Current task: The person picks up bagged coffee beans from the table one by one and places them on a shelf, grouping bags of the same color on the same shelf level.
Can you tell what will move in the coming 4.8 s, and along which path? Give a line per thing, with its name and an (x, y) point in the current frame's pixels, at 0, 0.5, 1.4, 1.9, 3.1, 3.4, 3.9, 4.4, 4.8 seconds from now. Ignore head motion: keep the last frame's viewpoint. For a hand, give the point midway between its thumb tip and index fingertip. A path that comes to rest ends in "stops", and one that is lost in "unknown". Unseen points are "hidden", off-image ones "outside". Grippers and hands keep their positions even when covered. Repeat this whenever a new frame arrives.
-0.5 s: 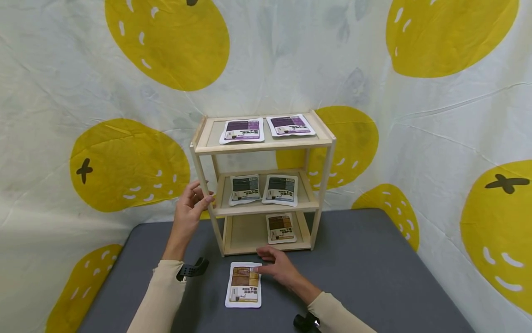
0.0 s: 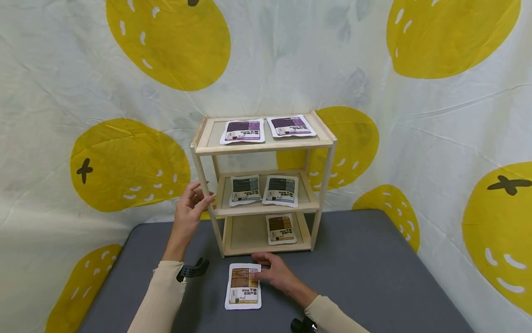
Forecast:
orange-brown and white coffee bean bag: (244, 286) (243, 287) (244, 288) (244, 289) (247, 285) (246, 287) (248, 280) (250, 269) (252, 259)
right hand: (256, 267) (253, 276) (254, 279) (255, 279) (256, 279) (255, 280) (258, 275) (262, 264) (265, 254)

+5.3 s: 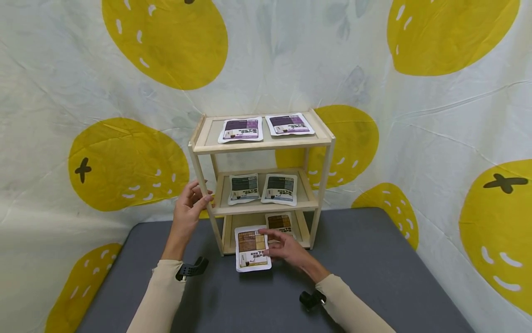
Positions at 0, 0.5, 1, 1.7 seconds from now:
orange-brown and white coffee bean bag: (253, 248) (252, 239) (250, 235) hidden
right hand: (266, 244) (266, 235) (264, 229) unknown

